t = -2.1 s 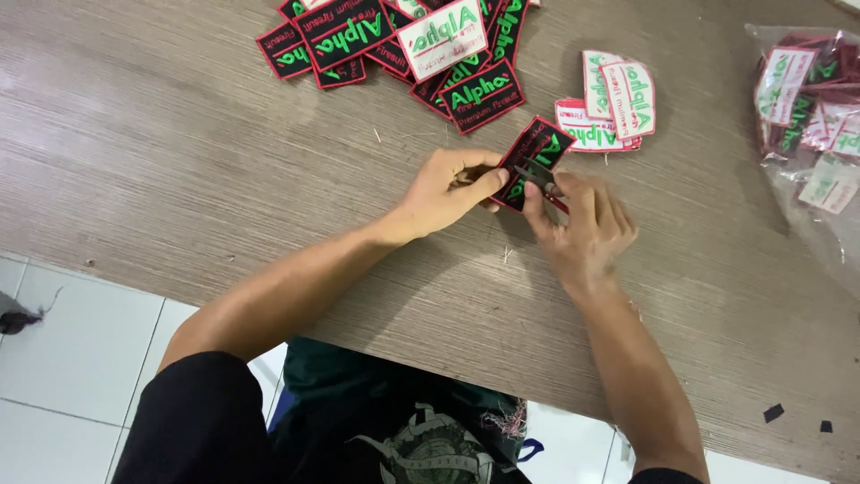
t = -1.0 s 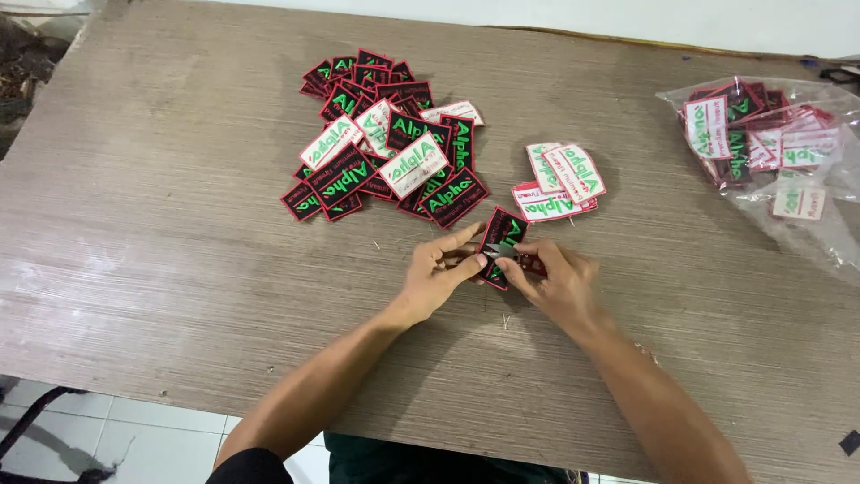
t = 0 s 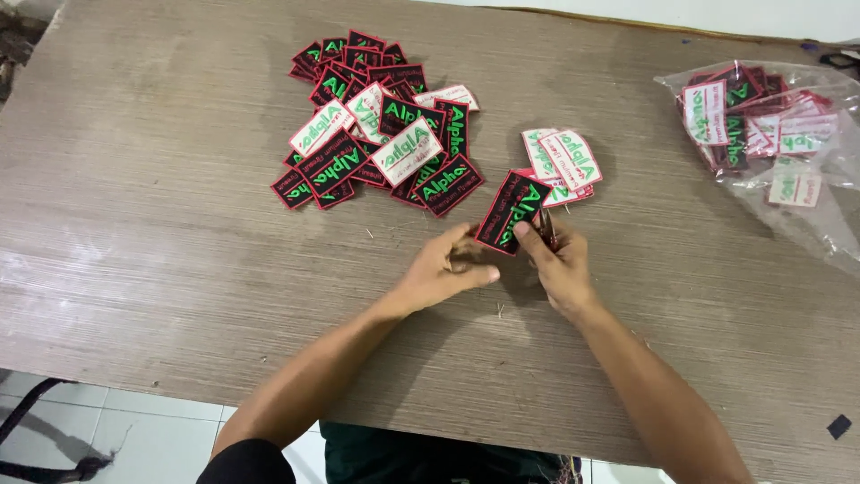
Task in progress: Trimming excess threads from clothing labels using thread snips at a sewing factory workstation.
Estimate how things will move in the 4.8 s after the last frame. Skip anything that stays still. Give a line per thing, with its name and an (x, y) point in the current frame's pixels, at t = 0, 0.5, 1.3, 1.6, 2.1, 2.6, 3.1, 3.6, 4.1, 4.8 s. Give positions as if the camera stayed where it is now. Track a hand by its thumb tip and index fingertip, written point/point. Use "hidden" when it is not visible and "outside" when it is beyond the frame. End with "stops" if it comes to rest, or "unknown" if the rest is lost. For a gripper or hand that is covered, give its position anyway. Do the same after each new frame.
red-handled thread snips: (547, 231) (526, 243) (517, 240) (513, 235) (510, 238) (514, 244) (511, 242) (518, 251) (574, 232) (574, 208)
black Alpha label: (512, 212) (487, 232) (484, 238) (482, 237) (486, 241) (487, 244) (488, 249) (485, 240) (443, 172) (380, 157)
white Alpha label: (570, 159) (570, 159) (570, 159) (570, 159) (570, 159) (570, 159) (570, 159) (570, 159) (570, 159) (546, 196)
stack of white Alpha labels: (555, 190) (555, 190) (555, 190) (555, 190) (555, 190) (555, 190) (555, 190) (555, 190) (555, 190) (529, 233)
left hand: (490, 278)/(479, 227) (456, 219)/(460, 195) (485, 235)/(479, 234) (474, 236)/(477, 230) (475, 239)/(476, 239) (476, 239)/(478, 239) (481, 244)/(478, 249) (478, 232)/(474, 237) (453, 202)/(448, 217) (480, 246)/(471, 191)
right hand: (515, 222)/(521, 240) (506, 234)/(509, 264) (506, 244)/(523, 235) (498, 238)/(519, 229) (494, 238)/(518, 232) (497, 245)/(523, 238) (495, 245)/(520, 239) (500, 251)/(510, 259) (554, 214)/(543, 224) (545, 199)/(580, 175)

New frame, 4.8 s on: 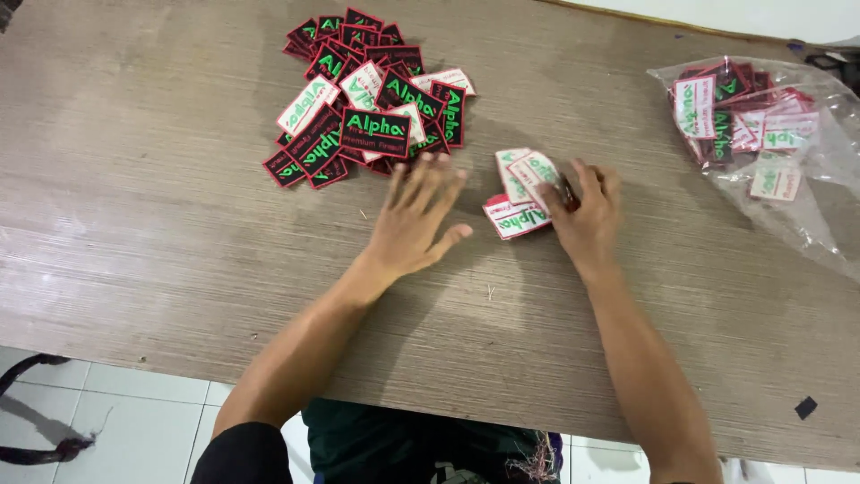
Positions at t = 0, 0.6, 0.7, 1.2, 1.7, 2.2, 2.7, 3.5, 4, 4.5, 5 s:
red-handled thread snips: (567, 192) (566, 216) (535, 232) (595, 206) (539, 231) (528, 224) (516, 224) (509, 244) (527, 224) (528, 222) (561, 205)
white Alpha label: (540, 180) (516, 202) (492, 221) (483, 256) (499, 231) (483, 231) (477, 237) (480, 236) (478, 238) (475, 234) (508, 212)
left hand: (474, 226)/(467, 170) (493, 245)/(489, 188) (479, 222)/(482, 218) (477, 243)/(478, 254) (454, 214)/(456, 217) (468, 230)/(474, 217) (469, 229)/(472, 217) (476, 224)/(479, 212) (486, 240)/(481, 216) (453, 210)/(449, 169) (468, 234)/(470, 231)
right hand: (539, 183)/(574, 160) (541, 207)/(548, 200) (509, 225)/(515, 217) (580, 193)/(565, 231) (508, 220)/(515, 244) (515, 228)/(530, 209) (503, 229)/(523, 211) (497, 247)/(515, 235) (497, 229)/(502, 226) (495, 232)/(506, 232) (532, 199)/(537, 216)

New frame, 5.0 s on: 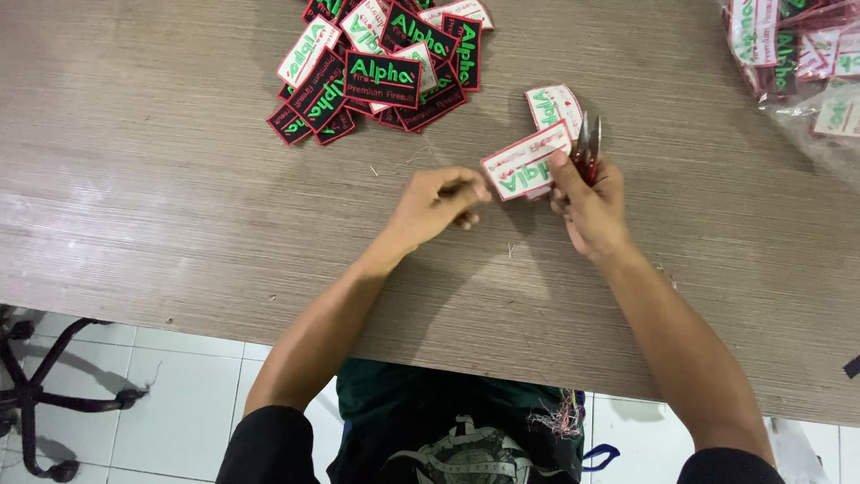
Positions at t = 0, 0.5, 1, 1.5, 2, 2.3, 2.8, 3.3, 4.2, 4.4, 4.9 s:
red-handled thread snips: (587, 151) (570, 160) (591, 159) (557, 196) (552, 181) (549, 182) (543, 188) stops
white Alpha label: (527, 161) (518, 159) (518, 158) (481, 186) (483, 208) (477, 203) stops
right hand: (554, 146)/(559, 165) (499, 171)/(542, 151) (552, 160)/(548, 170) (526, 182)/(535, 154) (532, 165)/(525, 177) (537, 175)/(536, 192) (528, 176)/(536, 206) stops

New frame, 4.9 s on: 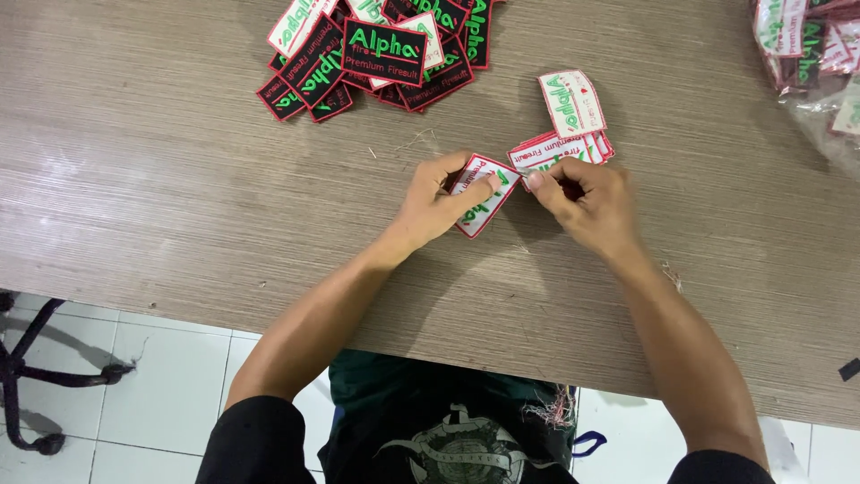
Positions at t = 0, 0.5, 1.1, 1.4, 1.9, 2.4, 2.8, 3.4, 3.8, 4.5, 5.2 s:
red-handled thread snips: (551, 180) (551, 174) (542, 192) (544, 188) (592, 154) (552, 162) (552, 177) (544, 181) (549, 178) (540, 181) (546, 168)
white Alpha label: (482, 195) (487, 199) (498, 217) (493, 214) (518, 160) (514, 171) (521, 197) (523, 204) (523, 205) (508, 197) (488, 199)
left hand: (496, 179)/(492, 184) (496, 172)/(490, 182) (501, 189)/(486, 219) (499, 178)/(494, 209) (507, 199)/(496, 155) (490, 175)/(495, 162) (495, 182)/(502, 178) (500, 188)/(509, 186) (500, 190)/(510, 187) (440, 127)/(480, 131) (498, 174)/(494, 194)
right hand: (536, 168)/(544, 191) (541, 164)/(538, 186) (521, 176)/(525, 204) (517, 189)/(527, 192) (562, 135)/(558, 161) (572, 149)/(562, 149) (538, 175)/(538, 175) (533, 176)/(532, 185) (536, 174)/(534, 179) (519, 186)/(521, 195) (532, 170)/(555, 161)

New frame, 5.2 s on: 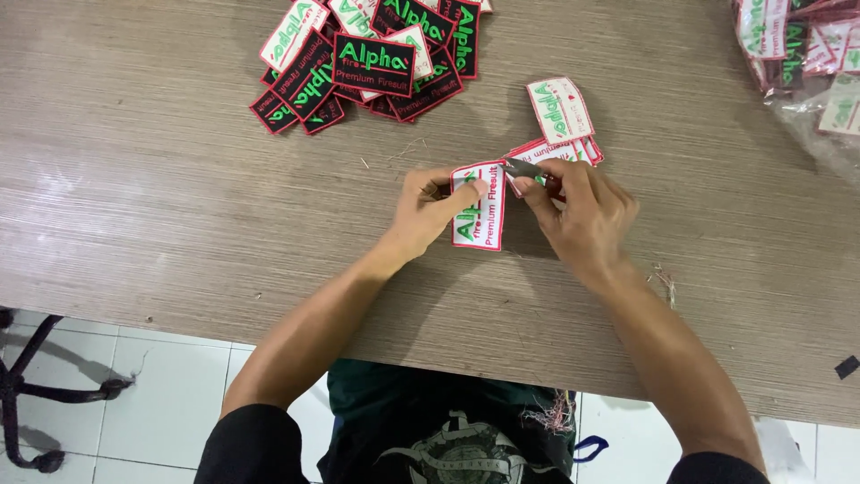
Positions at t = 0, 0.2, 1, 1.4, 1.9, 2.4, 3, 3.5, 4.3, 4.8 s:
red-handled thread snips: (535, 173) (536, 176) (533, 199) (561, 177) (586, 160) (525, 183) (529, 188) (607, 150) (575, 163) (567, 166)
white Alpha label: (478, 206) (478, 207) (485, 204) (500, 189) (524, 165) (521, 168) (518, 177) (522, 174) (494, 191) (494, 188)
left hand: (487, 181)/(484, 200) (486, 184)/(487, 193) (476, 166)/(472, 200) (418, 145)/(454, 178) (497, 203)/(494, 188) (481, 179)/(491, 169) (483, 179)/(494, 171) (481, 175)/(491, 169) (505, 210)/(494, 187) (500, 211)/(494, 191)
right hand: (521, 176)/(543, 167) (519, 179)/(544, 170) (503, 191)/(512, 198) (518, 168)/(523, 186) (542, 146)/(544, 167) (512, 187)/(542, 174) (519, 186)/(542, 182) (568, 146)/(562, 159) (536, 161)/(535, 176) (529, 168)/(534, 182)

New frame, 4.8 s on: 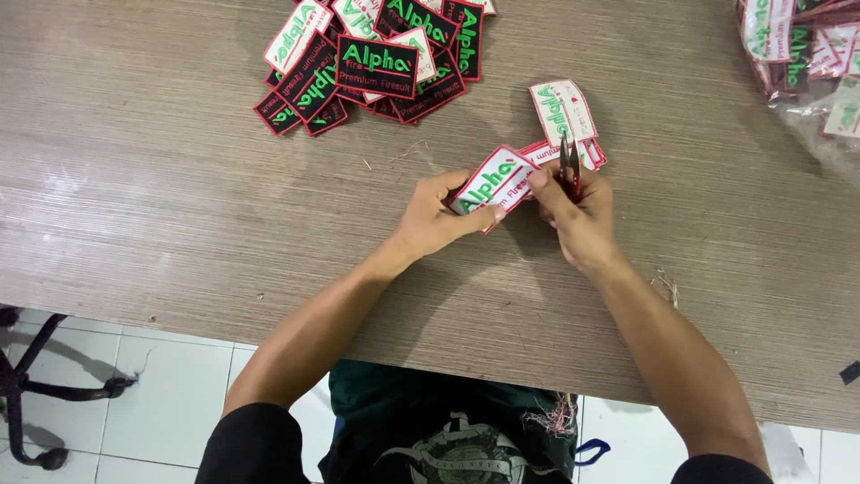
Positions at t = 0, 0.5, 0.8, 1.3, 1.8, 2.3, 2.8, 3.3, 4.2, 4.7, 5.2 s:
red-handled thread snips: (568, 168) (535, 201) (522, 208) (548, 190) (536, 187) (569, 170) (638, 134) (603, 117) (555, 170) (571, 182) (566, 199)
white Alpha label: (496, 190) (489, 189) (488, 195) (482, 185) (479, 182) (436, 127) (382, 101) stops
white Alpha label: (563, 113) (563, 113) (563, 113) (563, 113) (563, 113) (563, 113) (563, 113) (561, 112) (511, 184) (502, 180) (500, 176)
left hand: (502, 212)/(495, 193) (490, 199)/(487, 201) (490, 205)/(486, 214) (496, 189)/(489, 196) (498, 189)/(486, 167) (459, 137)/(447, 141) (478, 222)/(443, 157) (492, 278)/(500, 204) (508, 183)/(513, 184) (502, 175)/(509, 160) (492, 150)/(500, 134)
right hand: (531, 169)/(536, 184) (511, 186)/(522, 173) (529, 188)/(514, 188) (528, 209)/(557, 180) (515, 189)/(543, 191) (552, 165)/(570, 174) (623, 115)/(605, 119) (578, 104)/(590, 135) (512, 173)/(537, 137) (560, 176)/(564, 160) (533, 192)/(537, 198)

